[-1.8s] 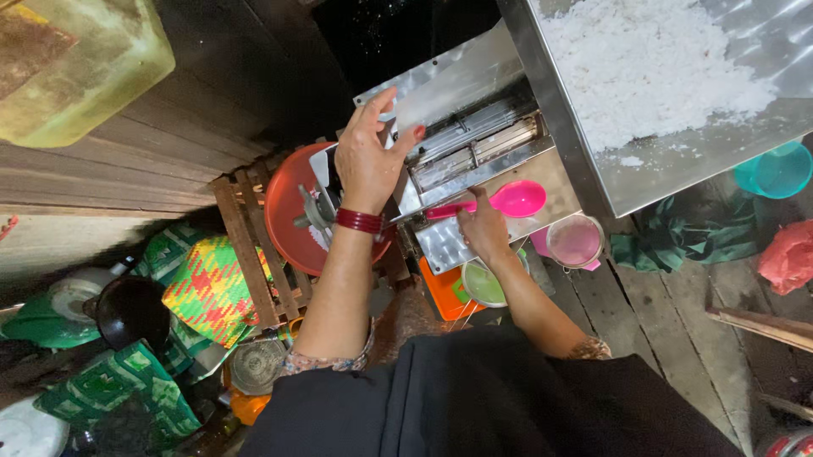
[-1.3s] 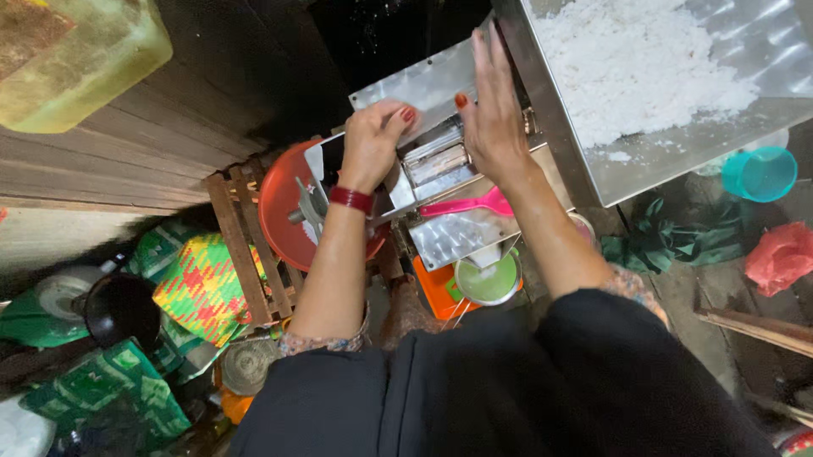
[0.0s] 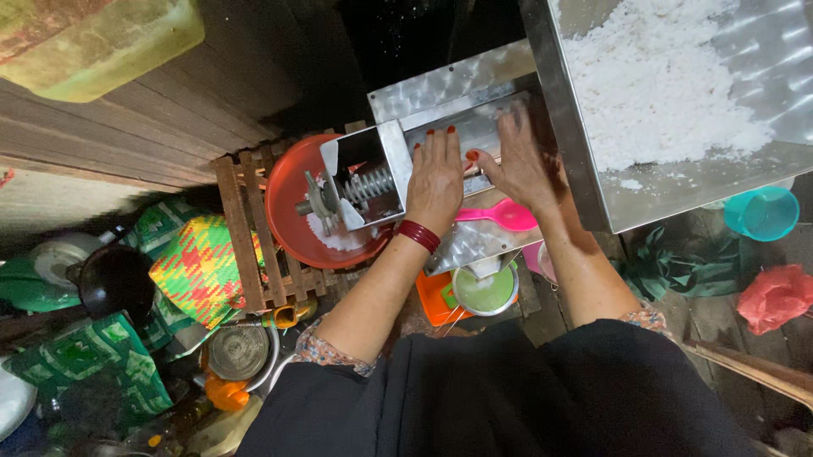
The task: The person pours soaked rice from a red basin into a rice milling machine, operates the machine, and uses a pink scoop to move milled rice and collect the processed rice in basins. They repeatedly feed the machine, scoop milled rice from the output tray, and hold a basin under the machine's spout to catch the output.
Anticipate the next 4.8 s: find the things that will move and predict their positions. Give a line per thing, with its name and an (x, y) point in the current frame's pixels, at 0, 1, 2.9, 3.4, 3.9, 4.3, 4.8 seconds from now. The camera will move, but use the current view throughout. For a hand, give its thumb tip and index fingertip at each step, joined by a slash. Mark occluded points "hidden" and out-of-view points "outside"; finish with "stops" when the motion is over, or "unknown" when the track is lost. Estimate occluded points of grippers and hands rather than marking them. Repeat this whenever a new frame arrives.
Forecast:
pink plastic scoop: (498, 215) (498, 215) (516, 200) outside (624, 101) (639, 8) (629, 79)
steel machine cover: (473, 133) (467, 67) (460, 91) stops
left hand: (461, 164)/(449, 130) (447, 142)/(429, 52) (453, 122)/(420, 82) (579, 86)/(551, 18) (523, 106)/(515, 6) (505, 114)/(499, 9) (490, 115)/(489, 20)
right hand: (471, 149)/(497, 109) (484, 119)/(486, 65) (492, 234)/(496, 211) (785, 276)/(797, 260) (621, 100)/(632, 91) (648, 9)/outside (644, 61)/(614, 58)

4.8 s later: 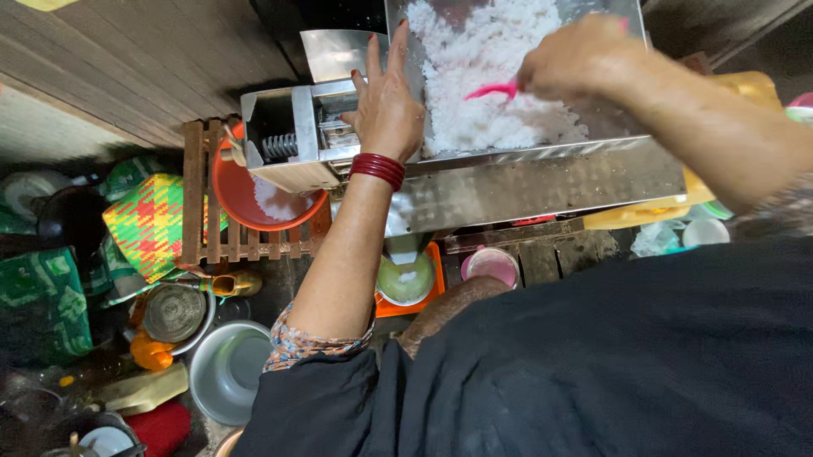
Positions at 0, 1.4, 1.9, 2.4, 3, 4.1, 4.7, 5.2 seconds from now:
pink plastic scoop: (506, 89) (586, 60) (531, 51) (491, 99) (484, 50) (495, 52) (497, 84) hidden
left hand: (407, 108)/(404, 25) (421, 84)/(416, 46) unknown
right hand: (547, 89)/(529, 86) (636, 75)/(639, 68) (565, 69)/(562, 60) (518, 84)/(527, 85) (513, 60)/(516, 55) (516, 47)/(521, 47) (531, 74)/(538, 73) unknown

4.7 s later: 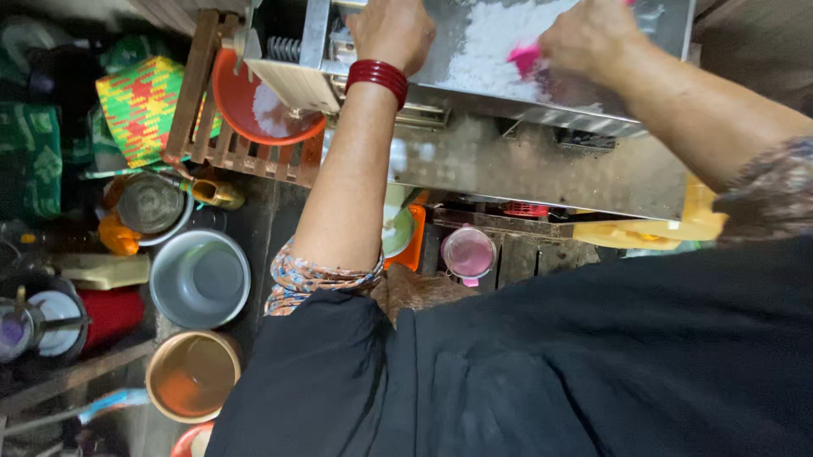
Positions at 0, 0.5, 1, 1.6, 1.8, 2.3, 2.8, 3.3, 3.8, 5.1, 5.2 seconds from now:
pink plastic scoop: (530, 57) hidden hidden outside (523, 60) (517, 52) (518, 77) (500, 66) outside (544, 24) outside

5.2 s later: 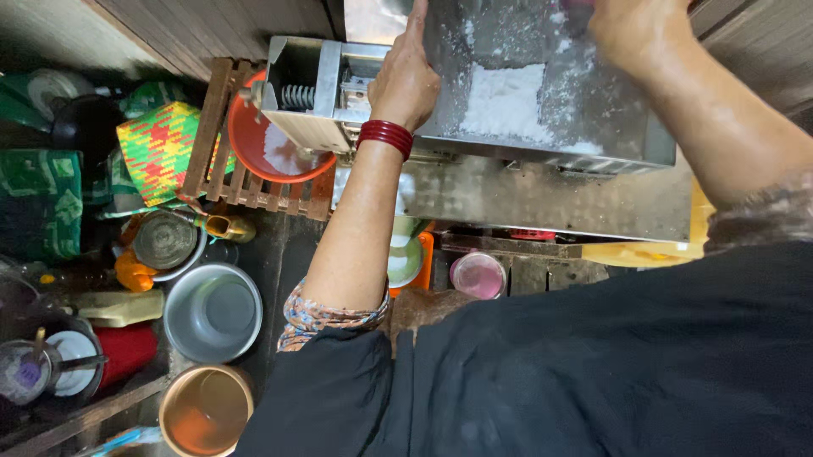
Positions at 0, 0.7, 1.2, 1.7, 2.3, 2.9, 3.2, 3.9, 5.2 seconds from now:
pink plastic scoop: (581, 3) (498, 108) (511, 89) (513, 96) (523, 82) (504, 113) (508, 69) (514, 86) (483, 120)
right hand: (586, 36)/(598, 32) (519, 102)/(522, 102) (539, 99)/(546, 94) (552, 95)/(557, 93) (564, 77)/(567, 77) (543, 106)/(551, 104) (530, 79)/(537, 77) (539, 91)/(547, 88) (509, 108)/(513, 104)

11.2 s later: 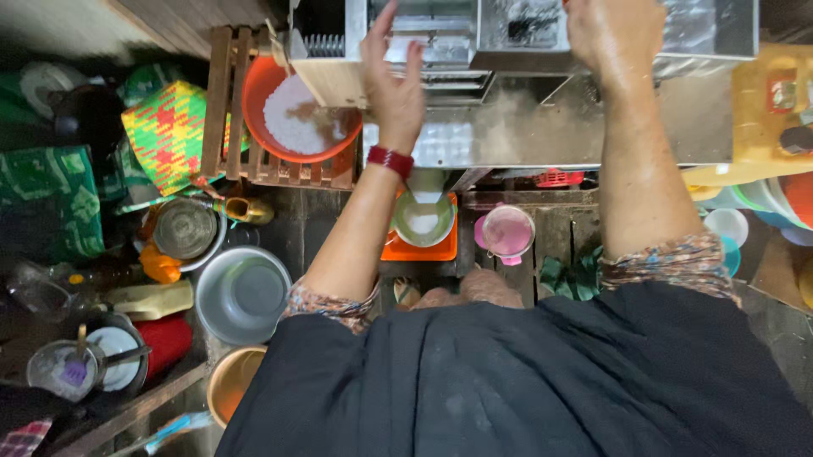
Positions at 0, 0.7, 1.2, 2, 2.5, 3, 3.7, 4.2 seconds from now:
pink plastic scoop: hidden (616, 14) (545, 24) hidden hidden (614, 8) outside outside
left hand: (418, 43)/(392, 8) (448, 36)/outside (447, 34)/outside unknown
right hand: outside (667, 6)/(666, 1) (605, 42)/(608, 47) unknown

